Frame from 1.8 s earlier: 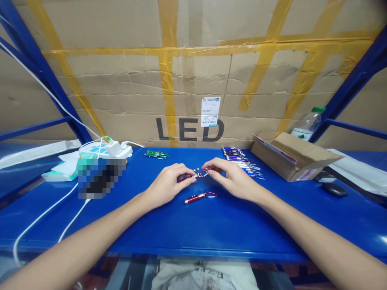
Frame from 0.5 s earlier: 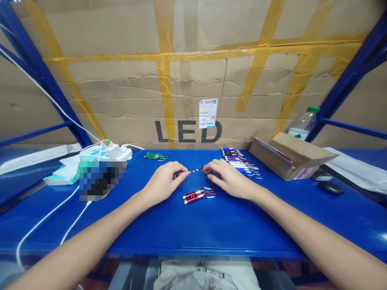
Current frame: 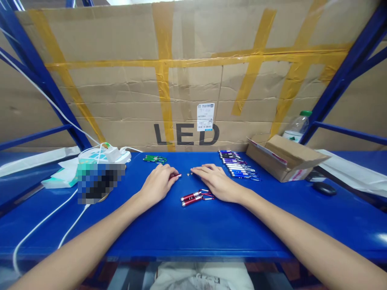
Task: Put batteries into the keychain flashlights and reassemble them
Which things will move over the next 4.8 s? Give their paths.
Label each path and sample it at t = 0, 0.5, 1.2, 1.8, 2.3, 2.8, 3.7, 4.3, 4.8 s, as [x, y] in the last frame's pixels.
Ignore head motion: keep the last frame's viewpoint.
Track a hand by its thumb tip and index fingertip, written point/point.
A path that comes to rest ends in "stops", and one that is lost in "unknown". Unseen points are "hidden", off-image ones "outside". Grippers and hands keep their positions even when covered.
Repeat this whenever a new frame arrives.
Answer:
red keychain flashlight: [177, 176] [179, 174] [184, 176] [187, 178] [189, 180] [191, 181] [187, 175] [185, 178] [181, 171]
silver button battery: [187, 175] hidden hidden [199, 175] [198, 178] [196, 180] [192, 174] [194, 185] hidden
left hand: [179, 175]/[179, 176] [186, 172]/[185, 171] [190, 179]/[191, 176] [192, 182]/[193, 179] [191, 184]/[193, 181] [193, 186]/[195, 183] [188, 177]/[192, 174] [184, 176]/[190, 176] [186, 174]/[187, 171]
right hand: [202, 177]/[189, 171] [200, 180]/[196, 183] [204, 177]/[204, 178] [202, 173]/[202, 175] [199, 177]/[200, 177] [198, 183]/[197, 181] [203, 176]/[191, 173] [202, 178]/[192, 181] [198, 187]/[195, 189]

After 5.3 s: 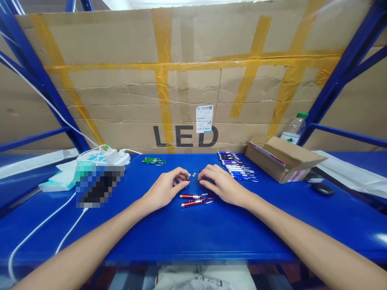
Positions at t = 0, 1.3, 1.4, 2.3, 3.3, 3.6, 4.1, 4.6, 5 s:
red keychain flashlight: [184, 177] [188, 181] [188, 179] [186, 180] [185, 175] [185, 178] [188, 180] [189, 184] [191, 186]
left hand: [190, 182]/[190, 178] [192, 184]/[195, 181] [191, 183]/[194, 180] [186, 178]/[188, 181] [190, 179]/[187, 177] [192, 182]/[189, 179] [195, 187]/[191, 181] [197, 191]/[192, 185] [198, 192]/[195, 188]
right hand: [201, 181]/[199, 184] [202, 175]/[198, 177] [203, 174]/[197, 177] [200, 183]/[196, 186] [198, 189]/[200, 193] [202, 187]/[202, 188] [203, 188]/[199, 182] [200, 181]/[197, 169] [198, 184]/[194, 170]

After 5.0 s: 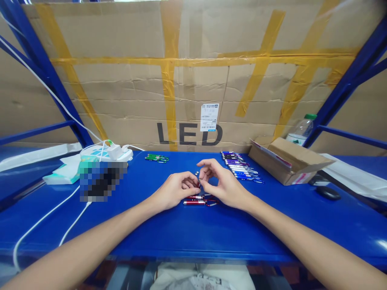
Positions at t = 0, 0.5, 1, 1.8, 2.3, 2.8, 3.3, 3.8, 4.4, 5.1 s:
red keychain flashlight: [194, 184] [195, 184] [195, 184] [191, 177] [191, 177] [191, 178] [193, 181] [195, 182] [194, 181] [190, 175]
left hand: [202, 191]/[198, 186] [201, 191]/[199, 186] [202, 190]/[199, 186] [196, 182]/[195, 178] [197, 183]/[195, 179] [197, 184]/[195, 180] [198, 186]/[197, 182] [200, 187]/[200, 184] [197, 185]/[197, 181] [195, 180]/[193, 176]
right hand: [202, 183]/[198, 168] [201, 183]/[197, 168] [202, 180]/[200, 166] [205, 178]/[193, 178] [205, 182]/[197, 182] [206, 186]/[199, 182] [206, 178]/[200, 170] [203, 179]/[198, 168] [207, 175]/[198, 168] [203, 181]/[200, 183]

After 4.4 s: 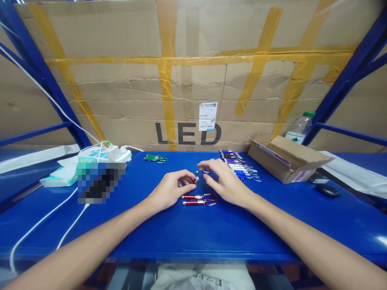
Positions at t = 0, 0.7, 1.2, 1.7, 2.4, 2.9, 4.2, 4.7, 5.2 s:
silver button battery: [197, 172] [199, 178] [203, 180] [202, 179] [198, 178] hidden hidden hidden hidden
right hand: [206, 175]/[197, 168] [203, 181]/[199, 183] [207, 183]/[203, 180] [205, 180]/[200, 172] [202, 178]/[196, 162] [210, 171]/[202, 166] [204, 176]/[205, 179] [203, 176]/[204, 180] [200, 177]/[203, 183]

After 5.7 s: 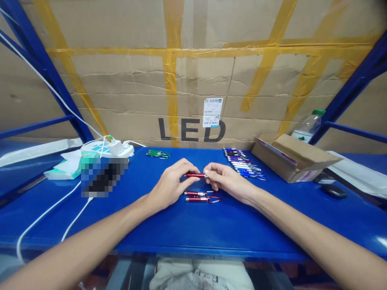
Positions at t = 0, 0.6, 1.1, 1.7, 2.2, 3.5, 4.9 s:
red carabiner clip: [208, 167] [208, 167] [208, 167] [208, 167] [208, 167] hidden [209, 175]
right hand: [203, 171]/[207, 177] [201, 171]/[206, 181] [203, 168]/[206, 176] [207, 178]/[205, 182] [204, 180]/[208, 187] [205, 172]/[210, 181] [213, 175]/[214, 179]

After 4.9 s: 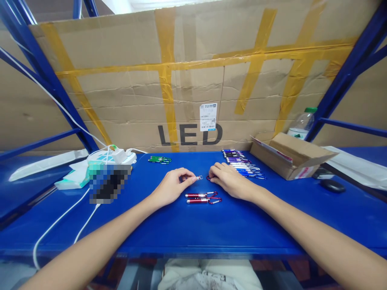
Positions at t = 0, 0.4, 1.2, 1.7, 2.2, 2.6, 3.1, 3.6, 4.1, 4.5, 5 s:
red keychain flashlight: [191, 179] [190, 177] [191, 175] [192, 176] [193, 177] [192, 177] [191, 175] [194, 182] [198, 187] [207, 168] [207, 177]
red carabiner clip: [209, 177] [210, 172] [205, 170] [204, 172] [204, 173] [204, 172] [204, 172] [209, 180] hidden hidden hidden
left hand: [198, 177]/[197, 179] [197, 176]/[197, 178] [197, 175]/[195, 176] [199, 178]/[197, 177] [198, 179]/[196, 177] [198, 178]/[197, 177] [197, 174]/[195, 175] [194, 180]/[195, 181] [179, 151]/[187, 159] [168, 146]/[184, 154] [167, 145]/[185, 154]
right hand: [212, 177]/[213, 180] [212, 171]/[213, 175] [204, 177]/[201, 174] [204, 178]/[204, 183] [204, 176]/[204, 182] [204, 176]/[206, 183] [204, 177]/[200, 177] [212, 180]/[206, 180] [202, 185]/[199, 186] [209, 171]/[203, 171] [206, 179]/[203, 182]

